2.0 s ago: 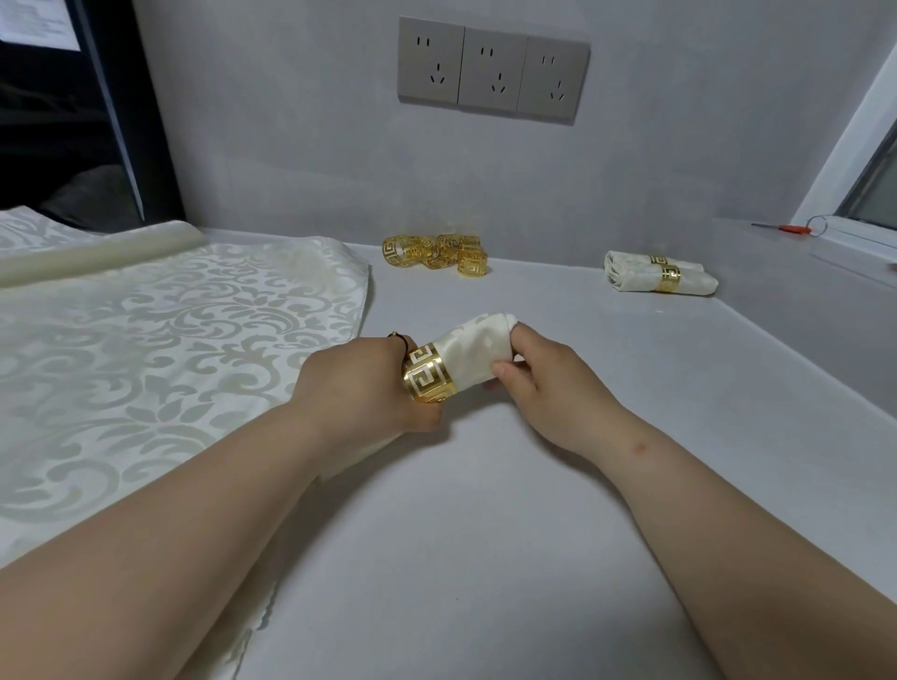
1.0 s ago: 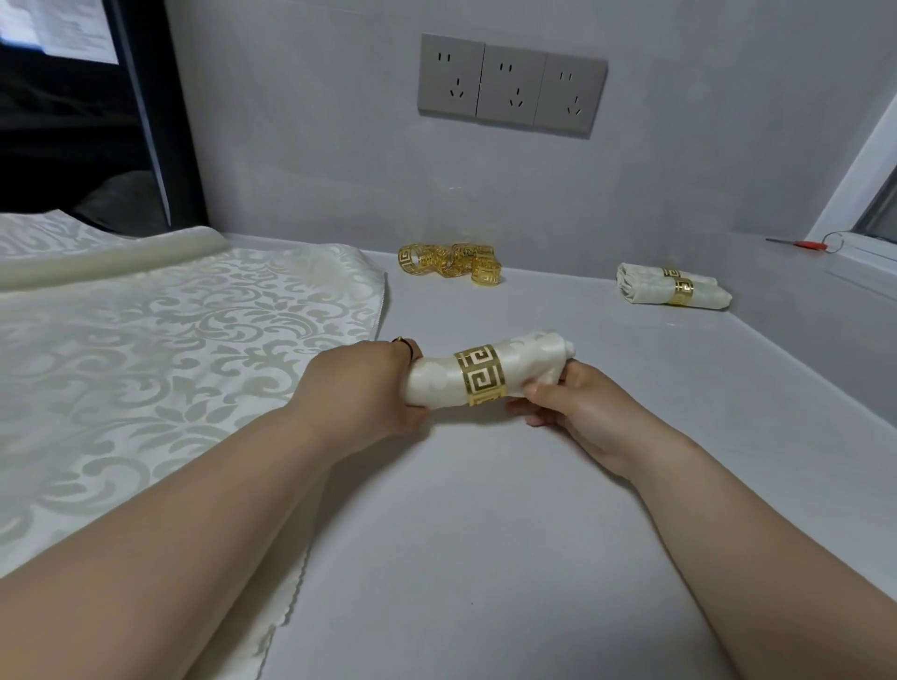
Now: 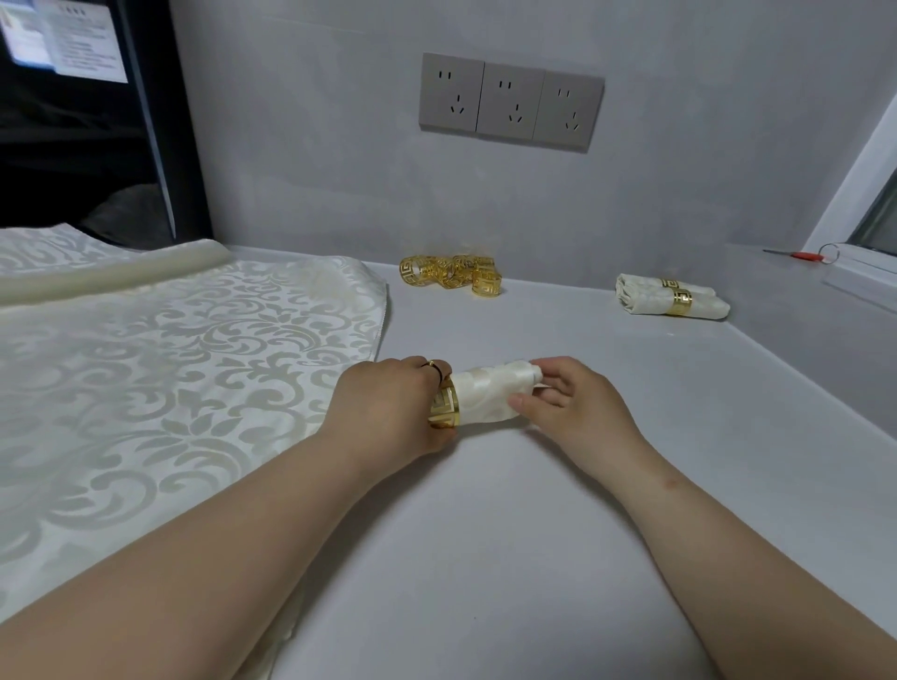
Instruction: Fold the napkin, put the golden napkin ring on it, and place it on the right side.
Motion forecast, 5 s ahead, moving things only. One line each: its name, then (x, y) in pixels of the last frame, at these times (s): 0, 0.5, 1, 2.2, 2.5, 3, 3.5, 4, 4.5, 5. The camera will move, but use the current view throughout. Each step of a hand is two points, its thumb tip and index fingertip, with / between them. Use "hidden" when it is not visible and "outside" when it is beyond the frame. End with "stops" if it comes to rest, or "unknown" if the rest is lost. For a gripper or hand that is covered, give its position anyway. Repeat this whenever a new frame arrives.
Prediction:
rolled cream napkin: (460, 397) (460, 401) (425, 412) (449, 447) (443, 447) (520, 396) (682, 328) (667, 311) (675, 312) (694, 316)
golden napkin ring: (444, 402) (445, 404) (432, 409) (465, 447) (464, 445) (551, 398) (701, 328) (681, 312) (690, 314) (700, 316)
left hand: (459, 400)/(457, 358) (459, 405)/(456, 351) (372, 455)/(389, 354) (397, 525)/(414, 387) (385, 516)/(408, 403) (478, 370)/(471, 358) (617, 388)/(590, 356) (606, 382)/(596, 368) (606, 381)/(597, 370) (607, 378)/(580, 364)
right hand: (504, 393)/(517, 366) (513, 389)/(513, 405) (457, 430)/(458, 346) (478, 478)/(473, 373) (445, 461)/(438, 394) (535, 412)/(529, 358) (701, 327)/(700, 308) (691, 311)/(685, 300) (700, 315)/(697, 296) (665, 363)/(648, 354)

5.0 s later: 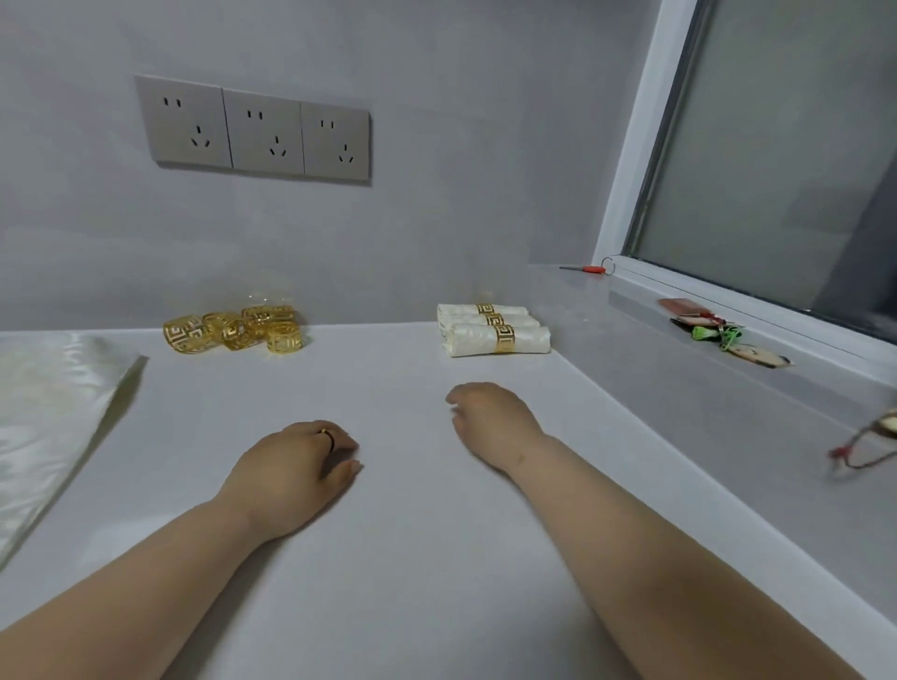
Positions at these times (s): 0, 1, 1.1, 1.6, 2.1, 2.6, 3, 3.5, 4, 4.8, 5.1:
cream damask napkin: (49, 414) (49, 414) (49, 414) outside outside outside (106, 575) (161, 532) (141, 548) outside outside
right hand: (461, 406)/(448, 395) (295, 555)/(305, 513) (295, 553)/(304, 517) (108, 654)/(117, 555) outside (390, 617)/outside (585, 582)/(577, 634) (483, 499)/(479, 537) (445, 480)/(461, 458) (324, 591)/(355, 504) (383, 592)/(410, 507)

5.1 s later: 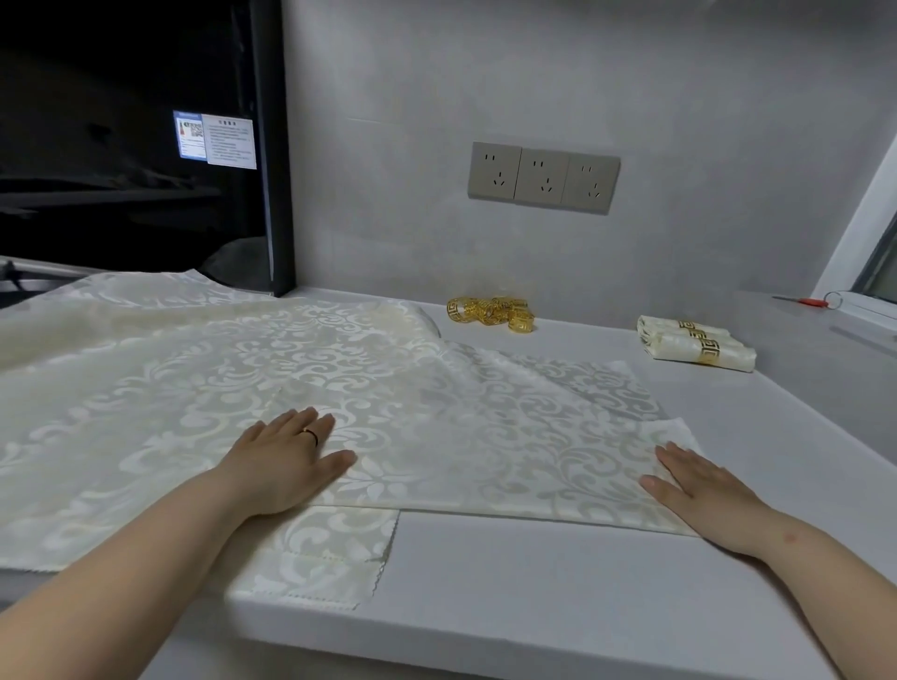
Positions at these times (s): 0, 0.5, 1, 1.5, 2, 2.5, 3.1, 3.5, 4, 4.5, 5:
cream damask napkin: (476, 428) (476, 428) (464, 426) (470, 421) (472, 432) (473, 431) (489, 406) (494, 453) (488, 467) (494, 463) (475, 478)
left hand: (352, 448)/(337, 406) (418, 436)/(416, 420) (430, 457)/(429, 428) (455, 445)/(455, 416) (460, 448)/(467, 414) (460, 444)/(469, 412) (400, 414)/(396, 328) (301, 415)/(291, 437) (318, 473)/(362, 430) (471, 433)/(462, 399) (457, 432)/(455, 399)
right hand: (637, 476)/(646, 439) (597, 439)/(597, 409) (491, 417)/(499, 424) (490, 406)/(497, 413) (536, 360)/(534, 354) (513, 352)/(511, 351) (539, 327)/(535, 339) (566, 470)/(562, 492) (578, 506)/(557, 511) (561, 524)/(539, 538) (464, 414)/(468, 392)

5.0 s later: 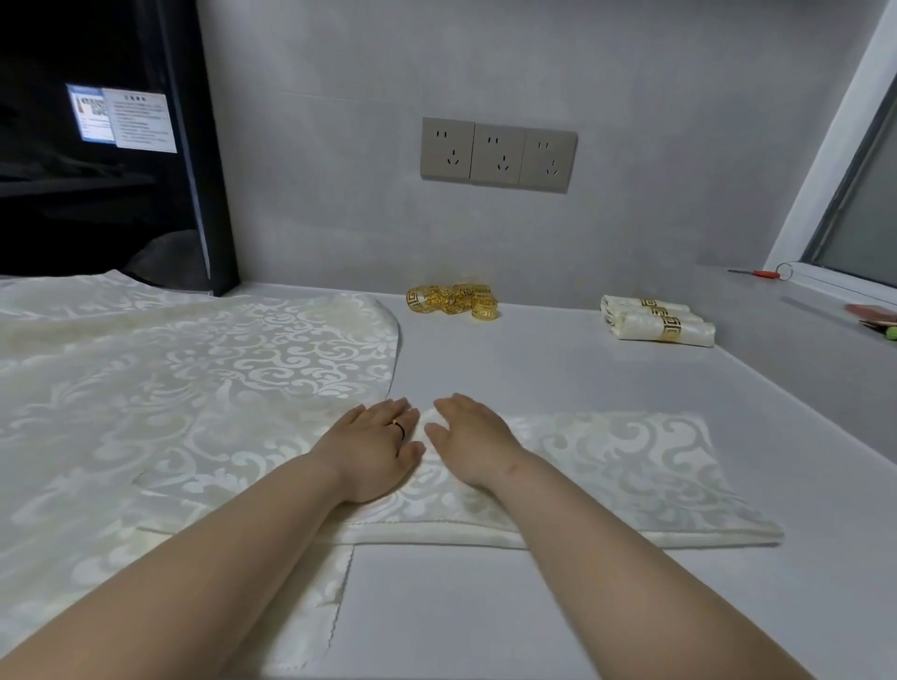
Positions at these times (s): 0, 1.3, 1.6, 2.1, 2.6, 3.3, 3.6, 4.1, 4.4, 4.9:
cream damask napkin: (442, 484) (418, 470) (403, 475) (364, 510) (484, 496) (571, 514) (574, 513) (581, 519) (574, 523) (574, 523)
left hand: (420, 436)/(417, 399) (262, 406)/(245, 400) (240, 414)/(207, 428) (197, 356)/(163, 365) (494, 272)/(531, 326) (564, 561)/(534, 464) (526, 510)/(539, 468) (550, 574)/(534, 486) (521, 549)/(519, 482) (468, 453)/(455, 413)
right hand: (426, 417)/(430, 391) (412, 477)/(410, 425) (414, 484)/(405, 433) (366, 527)/(365, 456) (548, 269)/(481, 326) (655, 477)/(687, 477) (670, 478)/(677, 481) (679, 427)/(652, 408) (536, 511)/(526, 471) (582, 458)/(583, 421)

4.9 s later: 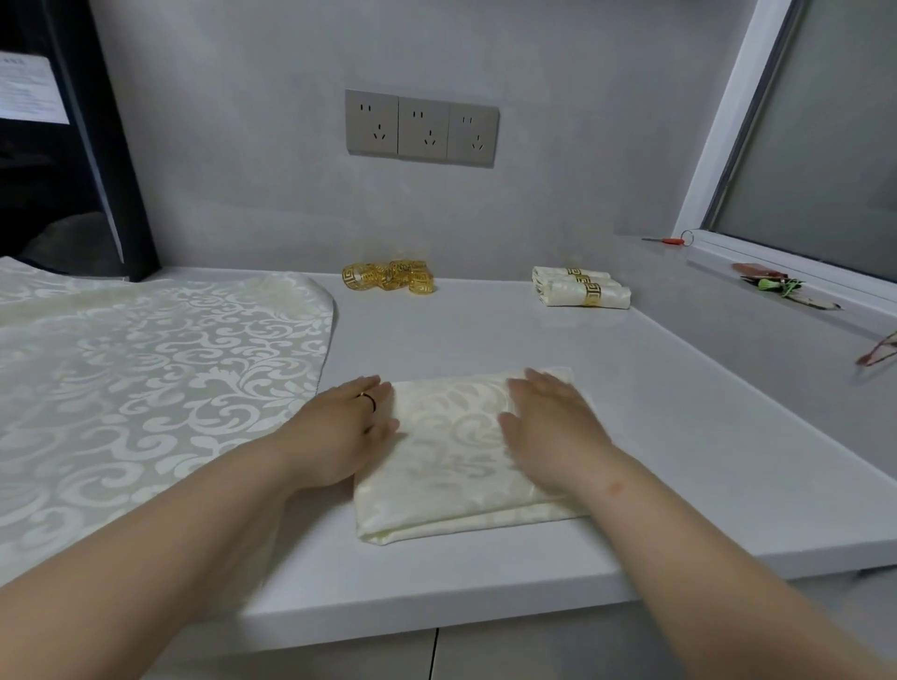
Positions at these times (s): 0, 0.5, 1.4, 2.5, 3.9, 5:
cream damask napkin: (469, 453) (469, 453) (435, 448) (400, 458) (391, 510) (392, 481)
left hand: (398, 411)/(387, 377) (408, 420)/(406, 380) (307, 392)/(336, 392) (420, 517)/(422, 525) (340, 613)/(397, 537) (318, 463)/(266, 513)
right hand: (500, 405)/(504, 374) (479, 404)/(490, 377) (510, 462)/(538, 459) (502, 500)/(500, 523) (499, 534)/(475, 527) (492, 461)/(509, 492)

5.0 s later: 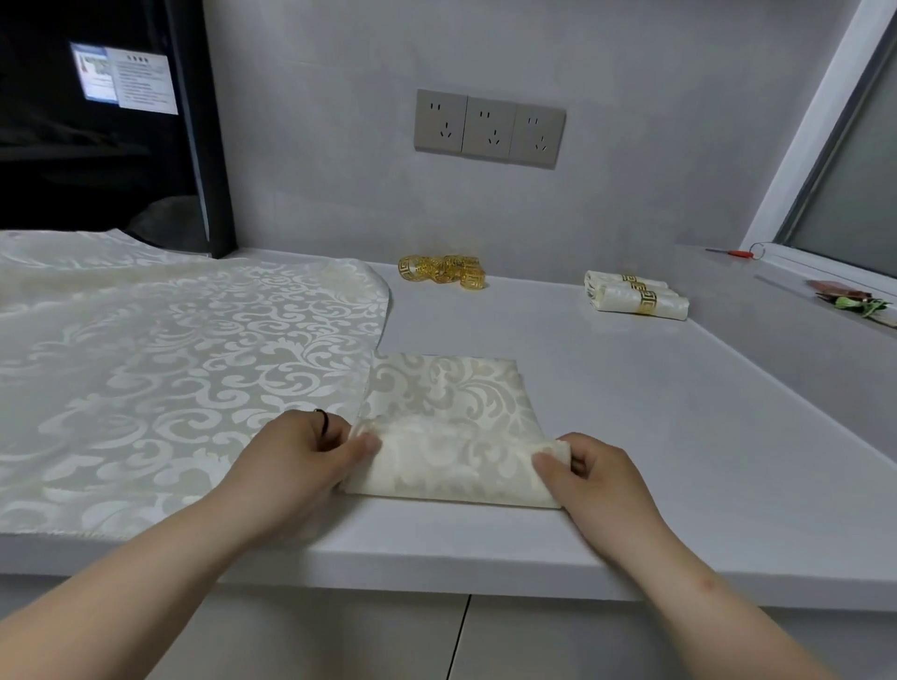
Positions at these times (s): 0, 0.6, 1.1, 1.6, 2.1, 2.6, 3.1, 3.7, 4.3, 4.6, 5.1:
cream damask napkin: (451, 435) (451, 432) (449, 425) (449, 410) (448, 405) (453, 434) (452, 434) (449, 440) (455, 429) stops
left hand: (373, 428)/(326, 465) (394, 471)/(394, 459) (372, 489)/(381, 473) (380, 398)/(359, 417) (401, 455)/(393, 434) (367, 455)/(398, 444) (401, 420)/(402, 366) (390, 446)/(413, 410) (469, 445)/(469, 414) (478, 432)/(486, 385) (478, 423)/(480, 391)
right hand: (535, 447)/(549, 479) (523, 468)/(526, 439) (530, 496)/(515, 476) (519, 410)/(521, 420) (511, 454)/(500, 413) (533, 455)/(521, 462) (522, 417)/(532, 399) (512, 447)/(504, 444) (500, 401)/(511, 395) (514, 458)/(516, 439) (498, 423)/(494, 400)

